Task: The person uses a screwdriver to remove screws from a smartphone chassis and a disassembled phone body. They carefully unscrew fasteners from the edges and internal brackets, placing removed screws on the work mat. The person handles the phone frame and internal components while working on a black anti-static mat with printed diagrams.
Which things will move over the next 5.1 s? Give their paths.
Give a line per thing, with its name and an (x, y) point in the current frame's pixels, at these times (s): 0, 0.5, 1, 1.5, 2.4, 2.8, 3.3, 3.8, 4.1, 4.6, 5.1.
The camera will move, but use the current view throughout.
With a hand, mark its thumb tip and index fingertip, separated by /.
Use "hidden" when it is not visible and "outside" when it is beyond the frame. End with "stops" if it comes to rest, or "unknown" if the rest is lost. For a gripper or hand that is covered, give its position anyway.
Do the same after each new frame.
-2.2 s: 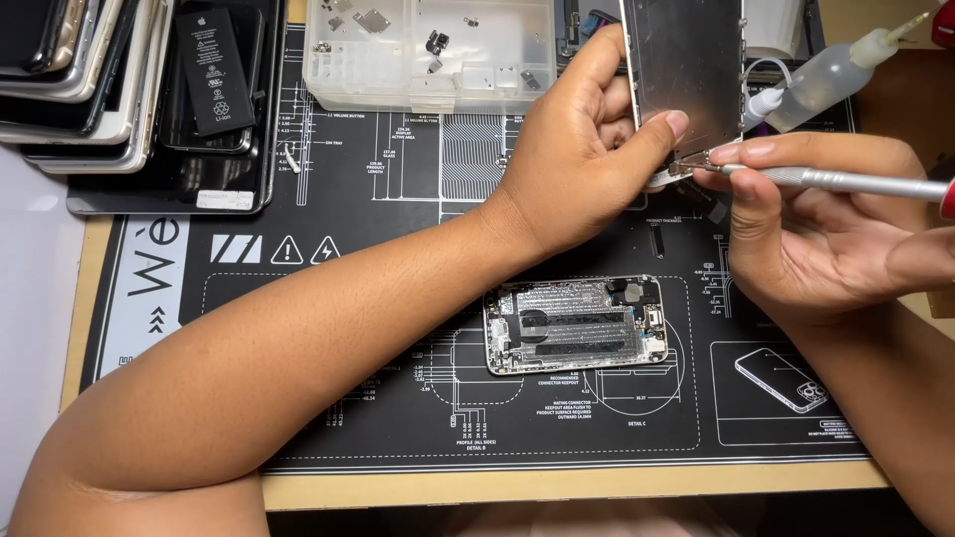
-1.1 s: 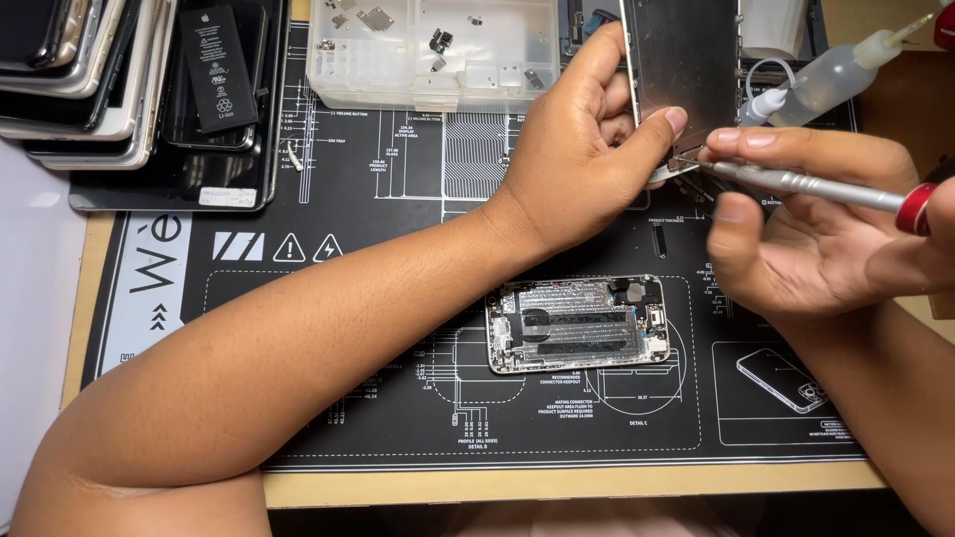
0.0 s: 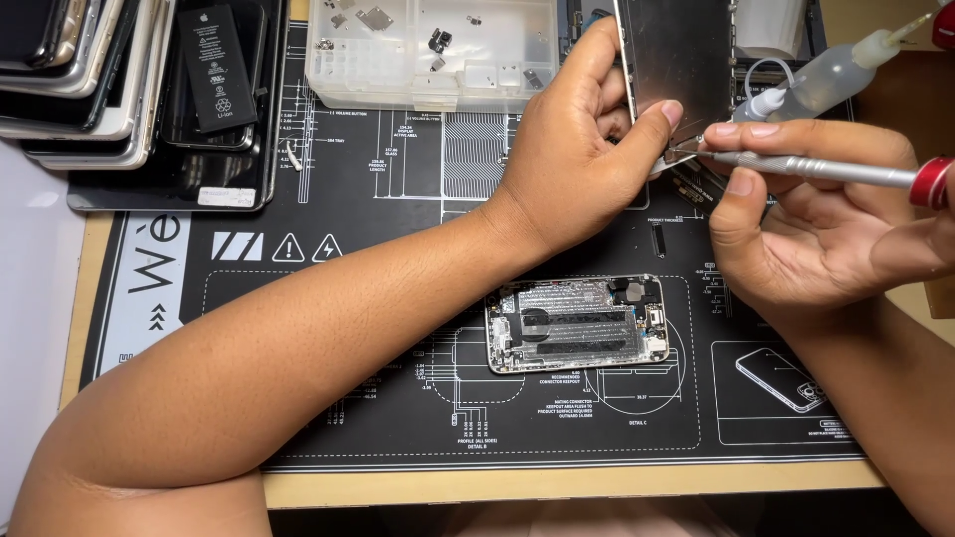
silver screwdriver with red cap: (818, 169) (736, 178) (689, 154) (688, 179) (702, 200) (829, 242) (783, 216) (754, 219) (743, 240) (713, 247) (711, 239)
white phone screen assembly: (676, 57) (613, 26) (621, 31) (619, 31) (613, 30) (646, 42) (653, 53) (634, 38) (633, 38) (646, 38) (537, 62)
left hand: (673, 106)/(674, 48) (618, 45)/(587, 34) (623, 51)/(597, 27) (620, 46)/(590, 25) (613, 45)/(582, 30) (651, 72)/(631, 12) (657, 84)/(637, 36) (642, 69)/(622, 27) (637, 64)/(613, 33) (644, 66)/(632, 20) outside
right hand: (746, 154)/outside (676, 183)/(817, 120) (652, 175)/(734, 88) (649, 182)/(658, 138) (648, 192)/(629, 183) (783, 195)/(760, 184) (731, 149)/(717, 128) (695, 164)/(690, 166) (676, 242)/(675, 229) (679, 274)/(688, 249) (677, 265)/(659, 225)

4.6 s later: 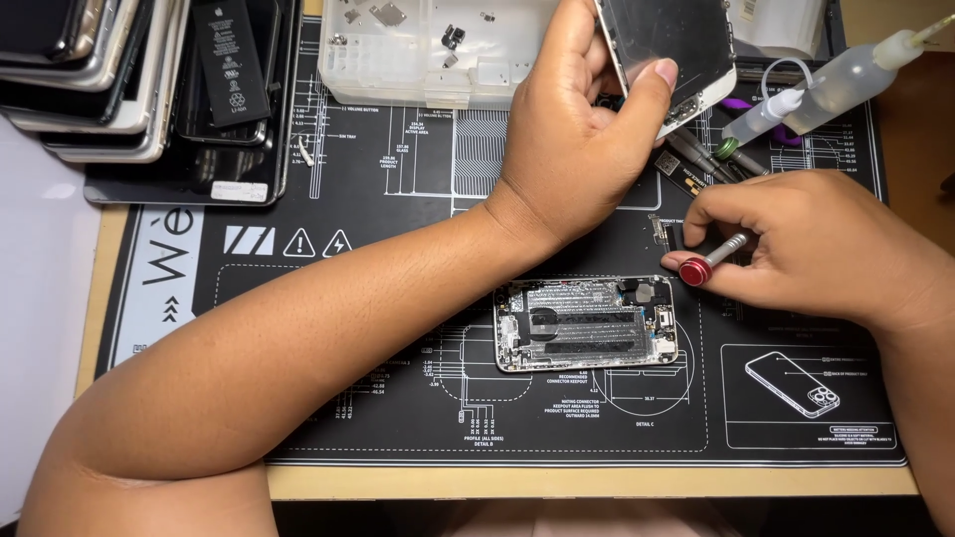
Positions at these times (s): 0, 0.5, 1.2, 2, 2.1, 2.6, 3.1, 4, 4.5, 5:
silver screwdriver with red cap: (727, 249) (725, 242) (736, 242) (757, 289) (734, 287) (699, 291) (696, 294) (701, 281) (810, 151) (773, 119)
white phone screen assembly: (666, 37) (555, 64) (393, 228) stops
small rectangular phone component: (676, 237) (672, 235) (679, 241) (686, 343) hidden hidden hidden hidden hidden hidden
left hand: (663, 66)/(652, 18) outside (382, 219)/(372, 219) (365, 221)/(328, 210) (335, 233)/(360, 218) (614, 402)/(597, 344) (616, 365)/(597, 377) (647, 375)/(633, 372) (637, 406)/(627, 419) (635, 386)/(632, 398)
right hand: (692, 276)/(701, 251) (690, 267)/(672, 226) (690, 268)/(681, 238) (695, 341)/(717, 344) (675, 345)/(694, 349) (651, 343)/(692, 353) (650, 342)/(679, 348) (653, 322)/(689, 315) (753, 163)/(763, 122) (719, 130)/(850, 55)

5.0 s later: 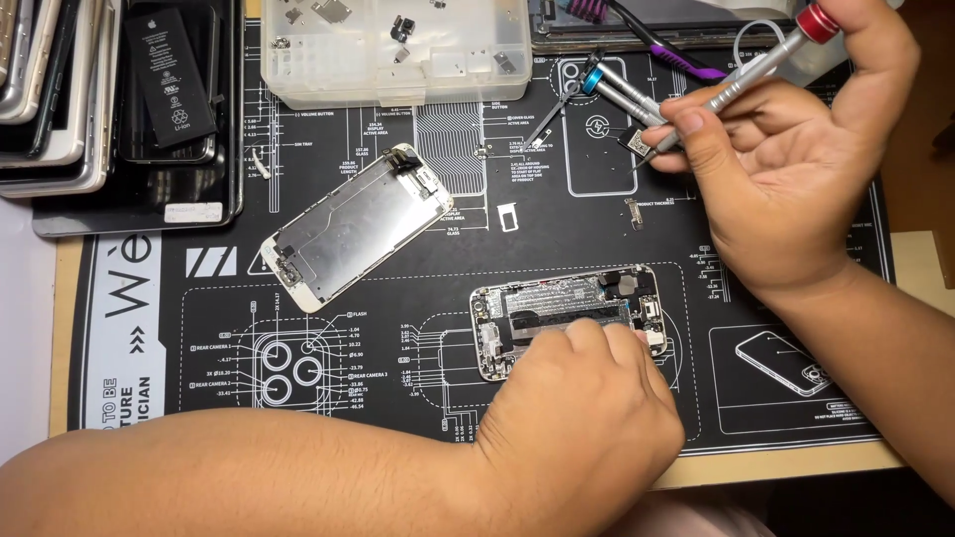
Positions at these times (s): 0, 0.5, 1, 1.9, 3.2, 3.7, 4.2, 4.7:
silver screwdriver with red cap: (739, 85) (724, 94) (724, 97) (690, 164) (694, 133) stops
left hand: (617, 376)/(616, 389) (641, 353)/(618, 361) (608, 396)/(607, 409) (612, 397)/(613, 407) (614, 407)/(613, 418) (618, 396)/(619, 416) (624, 381)/(620, 401) (615, 398)/(617, 406)
right hand: (685, 100)/(814, 7) (681, 109)/(805, 27) (689, 108)/(810, 22) (659, 171)/(741, 95) (685, 127)/(748, 42) (676, 128)/(744, 46) (668, 130)/(726, 49) (667, 131)/(730, 48)

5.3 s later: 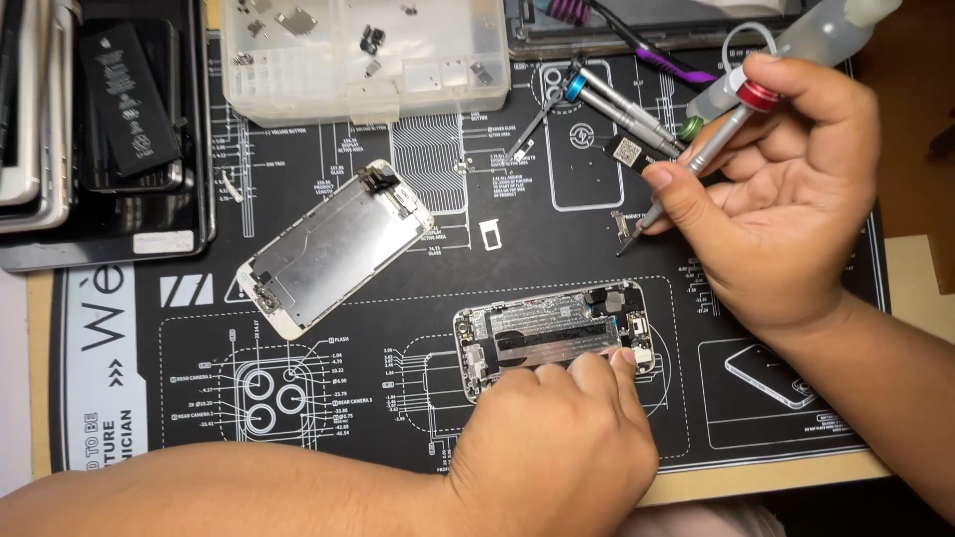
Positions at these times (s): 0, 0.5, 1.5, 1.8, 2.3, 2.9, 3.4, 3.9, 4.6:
silver screwdriver with red cap: (694, 166) (690, 158) (799, 309) (794, 286) (796, 280) (791, 273) (768, 298) (691, 363) (677, 358)
left hand: (625, 361)/(611, 373) (625, 358)/(608, 368) (600, 382)/(597, 370) (607, 382)/(603, 363) (591, 385)/(591, 372) (587, 359)/(580, 338) (568, 378)/(594, 330) (556, 383)/(599, 325) (557, 375)/(598, 329)
right hand: (656, 170)/(763, 79) (653, 168)/(745, 77) (767, 300)/(785, 269) (777, 290)/(794, 266) (776, 285)/(794, 261) (768, 277)/(789, 249) (728, 304)/(734, 275) (649, 366)/(666, 357) (640, 357)/(716, 356)

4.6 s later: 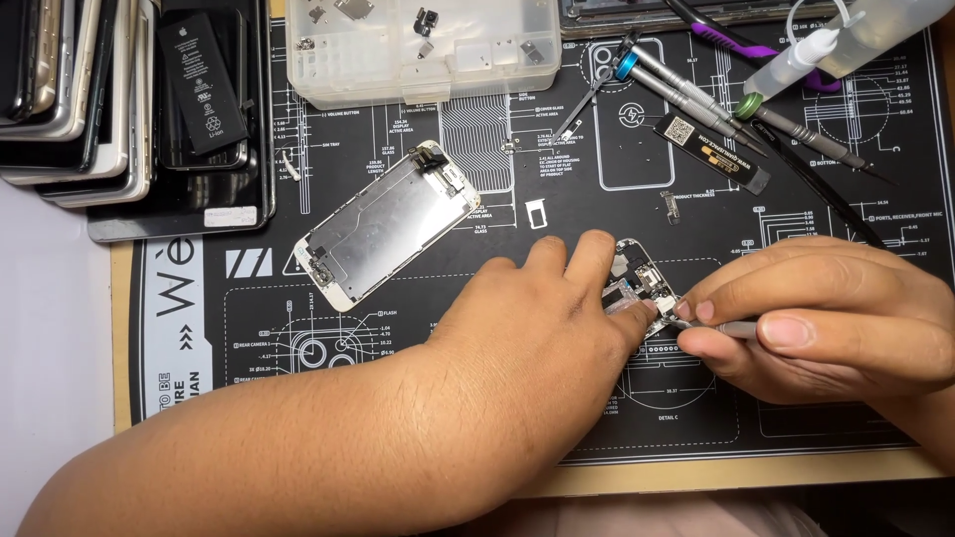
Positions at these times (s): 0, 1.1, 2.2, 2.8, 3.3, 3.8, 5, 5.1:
silver screwdriver with red cap: (736, 330) (738, 342) (747, 349) (740, 341) (792, 105) (766, 105) (744, 112) (740, 112)
left hand: (603, 352)/(645, 308) (600, 366)/(642, 307) (608, 394)/(651, 289) (615, 384)/(647, 291) (608, 403)/(651, 292) (609, 395)/(651, 296) (621, 395)/(652, 293) (619, 394)/(652, 292)
right hand: (694, 330)/(780, 325) (719, 337)/(708, 323) (728, 349)/(700, 325) (708, 345)/(691, 325) (791, 95)/(892, 4) (763, 91)/(856, 6) (735, 99)/(834, 15) (733, 100)/(831, 13)

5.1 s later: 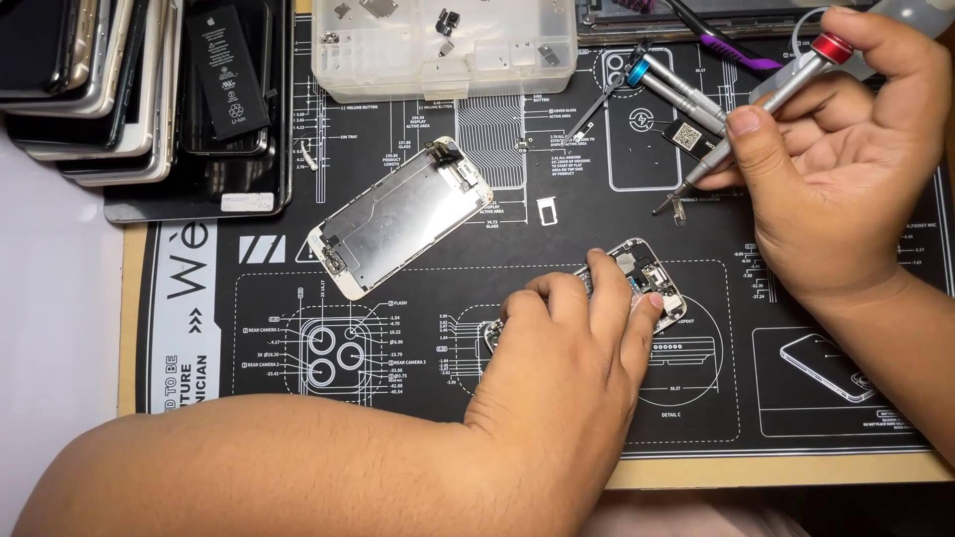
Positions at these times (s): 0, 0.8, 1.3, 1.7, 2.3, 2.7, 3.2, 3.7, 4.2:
silver screwdriver with red cap: (749, 121) (747, 119) (745, 115) (748, 110) (745, 109) (748, 109) (738, 132) (736, 128) (755, 141)
right hand: (742, 109)/(837, 29) (736, 101)/(830, 28) (736, 91)/(826, 26) (749, 84)/(823, 21) (760, 89)/(819, 33) (766, 87)/(821, 32) (728, 107)/(807, 36) (725, 104)/(804, 33) (748, 117)/(839, 45)

